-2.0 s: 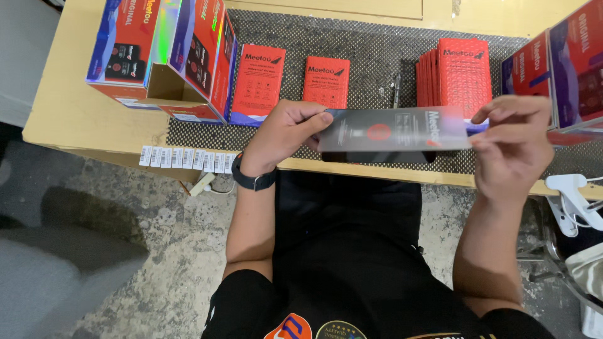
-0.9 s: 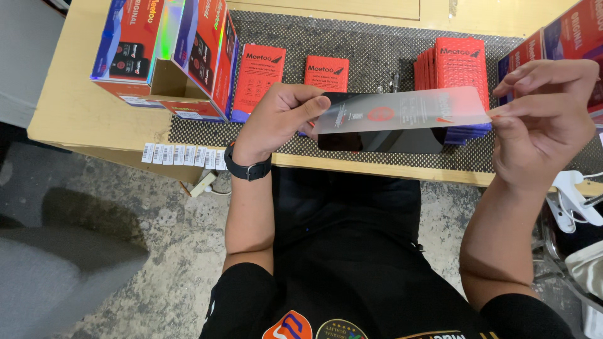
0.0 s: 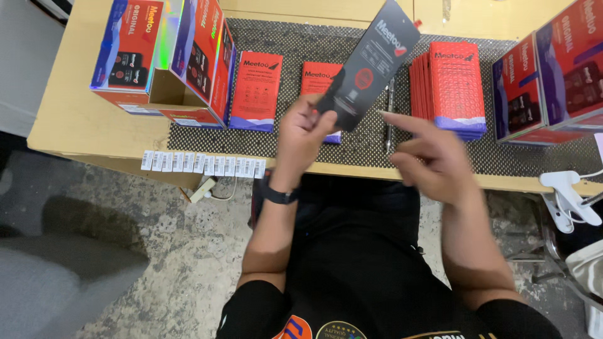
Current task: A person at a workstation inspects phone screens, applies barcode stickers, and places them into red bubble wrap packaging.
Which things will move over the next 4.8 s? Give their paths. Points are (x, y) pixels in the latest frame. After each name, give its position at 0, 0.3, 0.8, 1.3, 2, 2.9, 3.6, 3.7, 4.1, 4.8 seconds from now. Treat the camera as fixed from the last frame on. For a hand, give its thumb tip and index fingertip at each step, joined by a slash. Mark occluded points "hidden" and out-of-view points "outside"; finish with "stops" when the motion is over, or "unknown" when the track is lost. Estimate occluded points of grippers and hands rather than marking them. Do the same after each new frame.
phone screen: (369, 64) (381, 71) (344, 66) (348, 75) (351, 78) (362, 81) (364, 84) (367, 82) (329, 88) (301, 104)
left hand: (334, 114)/(332, 100) (350, 127)/(345, 116) (343, 119)/(332, 106) (347, 123)/(334, 110) (343, 128)/(332, 116) (349, 133)/(340, 119) (335, 116)/(344, 111) (330, 115)/(341, 108) (339, 138)/(328, 103) (292, 135)/(276, 107)
right hand: (400, 153)/(396, 145) (371, 139)/(360, 101) (367, 121)/(365, 98) (333, 115)/(345, 107) (370, 106)/(346, 111) (382, 104)/(362, 99) (360, 121)/(360, 108) (362, 122)/(363, 107) (322, 157)/(333, 118) (313, 187)/(300, 170)

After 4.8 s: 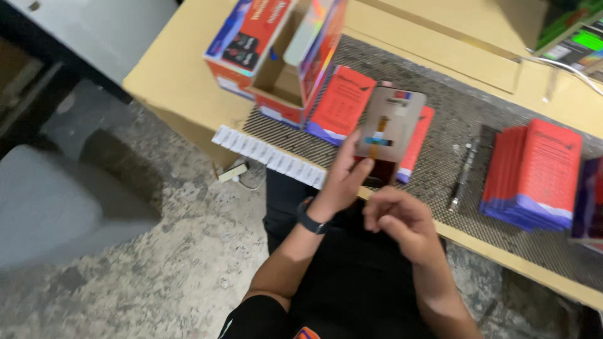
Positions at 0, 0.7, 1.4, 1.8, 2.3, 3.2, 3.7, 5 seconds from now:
phone screen: (388, 135) (407, 146) (408, 147) (420, 135) (420, 140) (419, 138) (422, 150) (401, 139)
black pen: (464, 175) (464, 175) (464, 175) (464, 175) (464, 175) (464, 175) (464, 175) (497, 163)
white barcode sticker: (221, 135) (221, 134) (200, 113) (425, 156) (419, 163) (415, 160) (418, 169) (402, 150)
left hand: (368, 160)/(362, 129) (386, 166)/(388, 133) (388, 165)/(391, 133) (403, 162)/(401, 132) (405, 165)/(406, 135) (404, 167)/(403, 137) (404, 171)/(404, 139) (391, 153)/(391, 128)
right hand: (380, 220)/(371, 198) (200, 163)/(214, 138) (217, 146)/(203, 122) (426, 156)/(439, 144) (414, 159)/(429, 146) (414, 159)/(452, 139) (412, 164)/(444, 139) (467, 174)/(486, 154)

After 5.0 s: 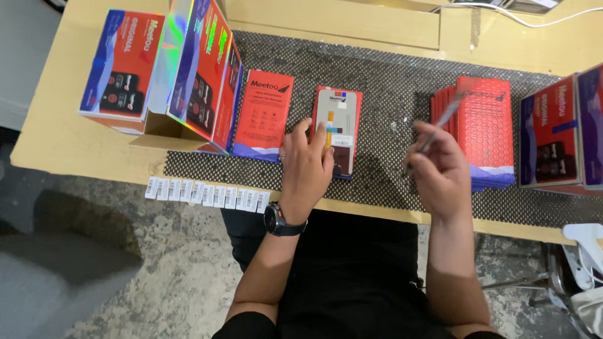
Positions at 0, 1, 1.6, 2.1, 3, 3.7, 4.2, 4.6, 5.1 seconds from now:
phone screen: (335, 132) (334, 128) (335, 128) (335, 129) (335, 126) (377, 134) (477, 116) (500, 119) (512, 123)
red bubble wrap sleeve: (336, 133) (336, 133) (336, 133) (336, 133) (336, 133) (336, 133) (336, 147) (348, 155) (397, 170)
black pen: (433, 135) (409, 125) (407, 128) (408, 129) (411, 104) (416, 114) stops
left hand: (330, 150)/(322, 123) (343, 160)/(335, 140) (344, 161)/(336, 140) (344, 161)/(336, 141) (339, 159)/(323, 132) (365, 174)/(379, 150) (362, 173)/(344, 166) (369, 176)/(355, 125) (403, 198)/(402, 139)
right hand: (407, 155)/(420, 128) (353, 142)/(364, 138) (352, 142)/(363, 139) (353, 142)/(363, 139) (384, 146)/(410, 122) (383, 156)/(378, 135) (453, 152)/(471, 120) (468, 157)/(494, 125) (470, 166)/(495, 139)

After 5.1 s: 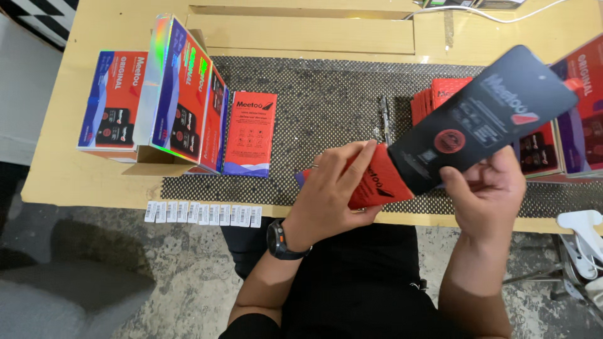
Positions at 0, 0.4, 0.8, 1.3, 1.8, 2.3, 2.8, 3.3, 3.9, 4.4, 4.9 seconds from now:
phone screen: (481, 121) (447, 136) (447, 123) hidden hidden hidden hidden hidden hidden hidden hidden
phone screen: hidden hidden hidden hidden hidden hidden hidden hidden (471, 162) (452, 179) (428, 194)
red bubble wrap sleeve: (363, 177) (411, 163) (439, 149) (486, 119) (466, 126) (458, 122) stops
red bubble wrap sleeve: (250, 134) (250, 134) (250, 134) (250, 134) (250, 134) (252, 129) (307, 141) (358, 174) (315, 152) (293, 135) (273, 137)
left hand: (383, 202)/(372, 146) (423, 188)/(393, 125) (465, 173)/(410, 97) (461, 197)/(458, 150) (445, 204)/(448, 160) (316, 152)/(289, 124) (319, 162)/(304, 127) (351, 192)/(366, 148) (324, 176)/(301, 126) (302, 155)/(287, 135) (341, 176)/(354, 149)
right hand: (446, 165)/(467, 137) (432, 200)/(446, 159) (416, 201)/(413, 183) (486, 159)/(507, 129) (490, 164)/(496, 138) (403, 212)/(392, 210) (390, 197)/(380, 200) (412, 182)/(405, 183) (515, 184)/(507, 184) (504, 186)/(494, 189) (480, 166)/(484, 188)

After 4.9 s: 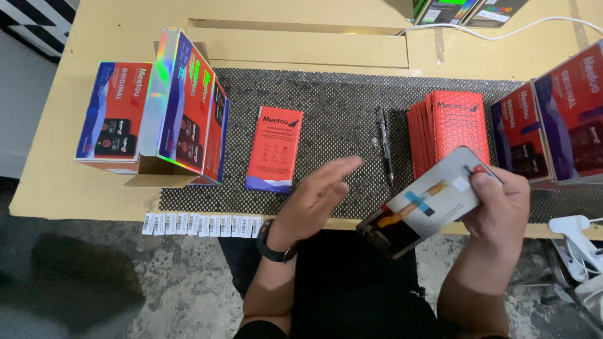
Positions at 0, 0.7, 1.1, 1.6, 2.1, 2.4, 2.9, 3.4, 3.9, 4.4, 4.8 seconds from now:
phone screen: (429, 202) (358, 130) (369, 132) (363, 133) (355, 129) (352, 127) (348, 119) (343, 119) (323, 119) (315, 122) (321, 128)
left hand: (346, 186)/(357, 159) (355, 161)/(357, 138) (361, 161)/(363, 141) (357, 163)/(365, 162) (350, 158)/(356, 160) (349, 154)/(357, 154) (356, 148)/(357, 144) (337, 163)/(347, 136) (337, 174)/(337, 142) (333, 185)/(329, 134) (327, 169)/(335, 140)
right hand: (478, 175)/(482, 196) (369, 141)/(371, 132) (365, 145)/(373, 140) (361, 143)/(365, 145) (352, 142)/(353, 145) (353, 141)/(352, 146) (354, 141)/(356, 143) (353, 172)/(368, 159) (382, 255)/(358, 197) (335, 179)/(339, 184) (346, 179)/(346, 193)

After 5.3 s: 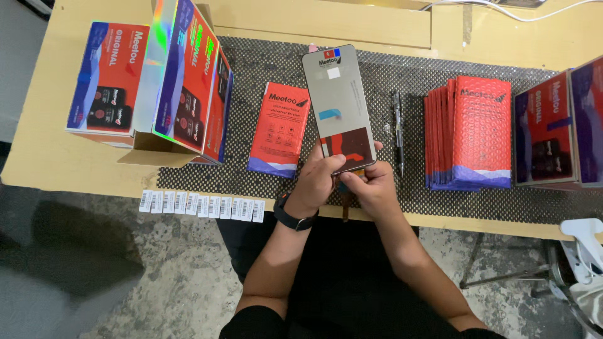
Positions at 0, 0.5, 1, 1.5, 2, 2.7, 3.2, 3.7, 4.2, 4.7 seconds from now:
phone screen: (339, 109) (338, 103) (337, 88) (350, 98) (349, 99) (351, 101) (360, 103) (374, 108) (362, 100) (364, 99)
left hand: (348, 155)/(355, 129) (345, 154)/(339, 117) (343, 144)/(317, 98) (337, 146)/(321, 103) (336, 153)/(321, 105) (355, 169)/(329, 110) (357, 173)/(330, 111) (361, 160)/(348, 109) (353, 152)/(334, 106) (354, 153)/(335, 108)
right hand: (344, 175)/(345, 177) (343, 200)/(345, 193) (373, 239)/(370, 237) (366, 207)/(356, 192) (354, 195)/(343, 183) (379, 189)/(373, 176) (370, 131)/(386, 114) (369, 130)/(374, 121) (367, 110)/(374, 112) (361, 104)/(395, 93)

